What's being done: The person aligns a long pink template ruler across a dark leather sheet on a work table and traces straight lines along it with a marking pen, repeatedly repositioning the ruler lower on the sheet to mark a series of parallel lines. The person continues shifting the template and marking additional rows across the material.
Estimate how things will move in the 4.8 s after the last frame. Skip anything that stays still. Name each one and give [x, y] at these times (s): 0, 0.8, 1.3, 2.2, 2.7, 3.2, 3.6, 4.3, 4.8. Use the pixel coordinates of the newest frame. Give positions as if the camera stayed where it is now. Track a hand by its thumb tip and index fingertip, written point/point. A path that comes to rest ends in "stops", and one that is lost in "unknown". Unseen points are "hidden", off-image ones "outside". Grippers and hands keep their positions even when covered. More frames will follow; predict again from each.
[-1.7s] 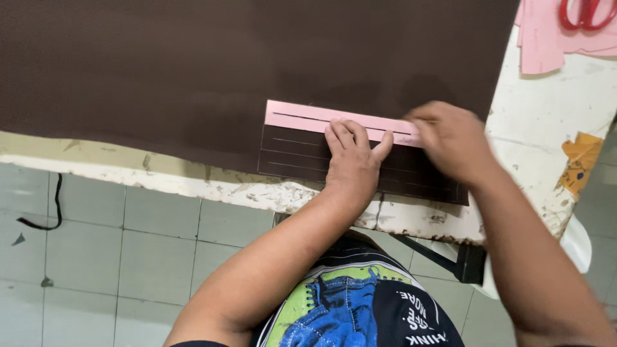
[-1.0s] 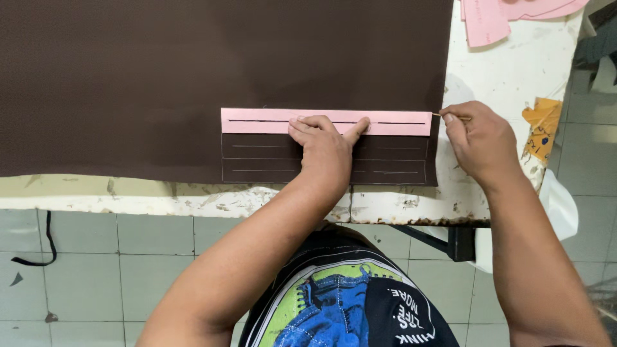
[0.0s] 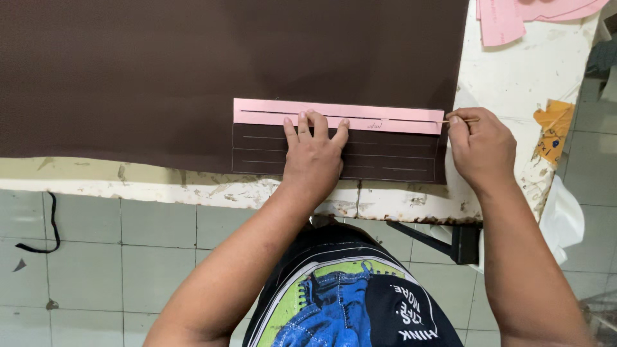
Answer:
long pink slotted template ruler: [338, 117] [338, 117] [338, 117] [338, 117] [338, 117] [334, 113] [330, 85] [326, 95] [328, 95]
thin gold marking pen: [459, 120] [336, 115] [412, 113] [273, 107] [368, 104] [464, 130] [478, 102] [475, 105] [475, 109]
left hand: [334, 152]/[343, 119] [340, 159]/[331, 124] [347, 155]/[337, 120] [353, 151]/[349, 122] [349, 153]/[339, 115] [259, 123]/[244, 101] [246, 101]/[247, 93] [235, 100]/[231, 93] [235, 101]/[233, 93]
right hand: [457, 120]/[455, 119] [339, 117]/[334, 113] [408, 112]/[407, 113] [276, 111]/[270, 106] [381, 94]/[369, 91] [432, 133]/[459, 125] [454, 98]/[467, 91] [448, 109]/[449, 108] [450, 109]/[449, 105]

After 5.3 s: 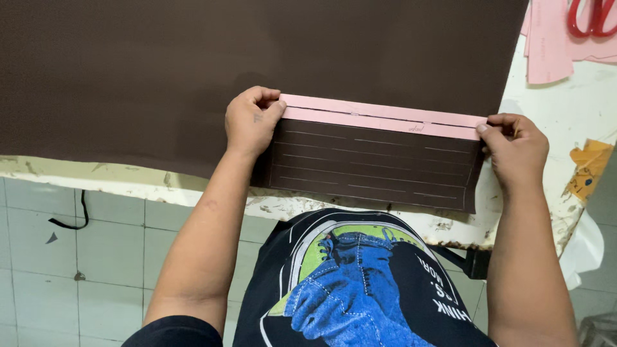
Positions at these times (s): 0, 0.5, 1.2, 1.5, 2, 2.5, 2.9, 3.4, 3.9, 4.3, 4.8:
thin gold marking pen: [507, 130] [507, 134] [375, 114] [311, 105] [308, 91] [419, 111] [509, 127] [504, 136] [504, 143] [458, 128] [423, 120]
left hand: [282, 102]/[278, 97] [281, 105]/[275, 98] [379, 162]/[382, 124] [387, 165]/[382, 139] [401, 163]/[392, 141] [397, 163]/[397, 133] [391, 165]/[400, 124] [377, 165]/[389, 125] [376, 166]/[388, 126] [380, 164]/[390, 123] [369, 170]/[364, 128]
right hand: [481, 126]/[488, 122] [478, 127]/[485, 122] [455, 82]/[449, 87] [310, 95]/[307, 94] [295, 102]/[301, 98] [348, 101]/[346, 94] [494, 126]/[494, 124] [499, 134]/[500, 134] [498, 139]/[497, 138] [448, 123]/[449, 128] [443, 129]/[443, 132]

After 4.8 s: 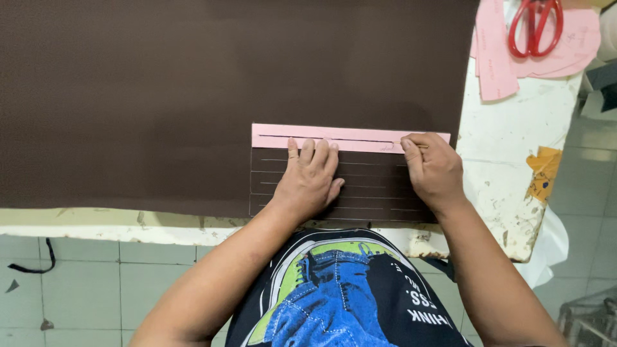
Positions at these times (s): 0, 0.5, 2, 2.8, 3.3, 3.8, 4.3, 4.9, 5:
long pink slotted template ruler: [351, 140] [351, 140] [353, 139] [353, 117] [352, 120] stops
thin gold marking pen: [386, 133] [351, 129] [455, 139] [468, 127] [468, 127] [467, 131] [471, 132] [466, 133] [465, 133]
left hand: [342, 184]/[333, 144] [342, 180]/[335, 144] [283, 155]/[268, 130] [236, 117]/[238, 105] [235, 122]/[238, 112] [234, 121]/[239, 112] [238, 121]/[242, 113] [249, 124]/[247, 117] [258, 131]/[263, 122]
right hand: [405, 141]/[406, 143] [342, 128]/[342, 127] [440, 141]/[453, 130] [447, 127]/[448, 119] stops

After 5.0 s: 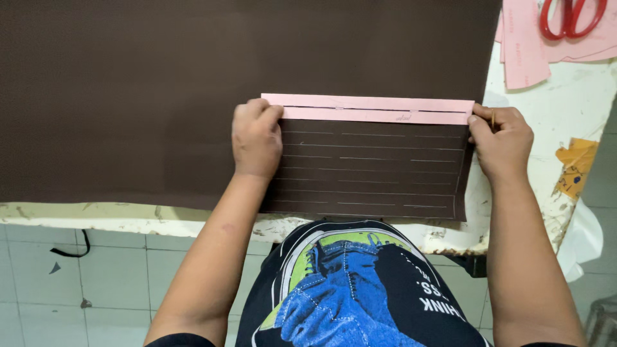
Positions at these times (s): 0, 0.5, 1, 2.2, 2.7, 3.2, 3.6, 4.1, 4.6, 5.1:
thin gold marking pen: [493, 120] [384, 104] [285, 89] [507, 97] [502, 104] [501, 115] [437, 114] [436, 111] [448, 105] [459, 99]
left hand: [276, 119]/[281, 110] [364, 148]/[361, 111] [376, 143]/[361, 115] [370, 146]/[372, 108] [361, 147]/[363, 110] [359, 148]/[362, 110] [360, 148]/[362, 111] [362, 150]/[350, 111] [363, 154]/[351, 113] [362, 154]/[362, 118]
right hand: [471, 114]/[473, 108] [450, 81]/[439, 80] [278, 93]/[282, 89] [495, 99]/[496, 95] [498, 103]/[500, 99] [496, 115]/[491, 111] [435, 115]/[433, 113] [427, 108]/[429, 109] [345, 95]/[343, 94] [311, 112]/[311, 109]

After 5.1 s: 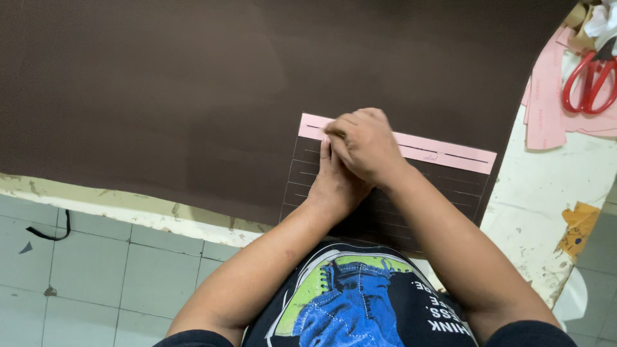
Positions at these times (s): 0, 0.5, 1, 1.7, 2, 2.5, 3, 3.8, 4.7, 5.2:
long pink slotted template ruler: [400, 145] [400, 145] [401, 132] [396, 125] [395, 126] [395, 124] [396, 125] [402, 122] stops
thin gold marking pen: [466, 148] [476, 145] [513, 151] [510, 152] [509, 154] [510, 152] [454, 136] [348, 105] hidden hidden
left hand: [368, 183]/[373, 150] [338, 157]/[342, 132] [295, 112]/[299, 101] [295, 105]/[288, 97] [293, 106]/[287, 97] [295, 104]/[288, 95] [297, 109]/[297, 102] [388, 163]/[384, 122] [392, 164]/[385, 128] [395, 164]/[389, 127]
right hand: [329, 136]/[330, 133] [465, 153]/[467, 137] [485, 147]/[493, 144] [488, 144]/[490, 136] [486, 143]/[489, 137] [483, 142]/[491, 136] [481, 141]/[490, 133] [356, 99]/[350, 95] [310, 122]/[302, 103] [310, 122]/[304, 104]

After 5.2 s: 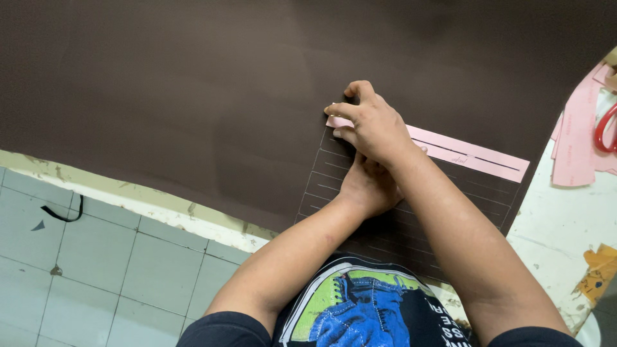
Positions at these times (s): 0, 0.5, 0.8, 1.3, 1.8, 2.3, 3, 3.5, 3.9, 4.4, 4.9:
thin gold marking pen: hidden hidden hidden [341, 104] [398, 120] [454, 137] [527, 175] [527, 175] [490, 159] [426, 141] [363, 123]
left hand: [411, 183]/[410, 145] [413, 175]/[417, 146] [410, 176]/[422, 146] [417, 179]/[416, 147] [422, 182]/[421, 144] [415, 181]/[434, 145] [398, 179]/[422, 145] [398, 179]/[422, 145] [401, 182]/[421, 147] [398, 190]/[396, 151] [397, 188]/[403, 146]
right hand: [333, 132]/[329, 114] [339, 132]/[334, 105] [337, 125]/[342, 112] [332, 106]/[336, 106] [338, 92]/[343, 92] [462, 134]/[463, 132] [534, 174]/[531, 174] [527, 169]/[524, 171] [485, 154]/[482, 156] [436, 147]/[439, 149] [359, 122]/[357, 116]

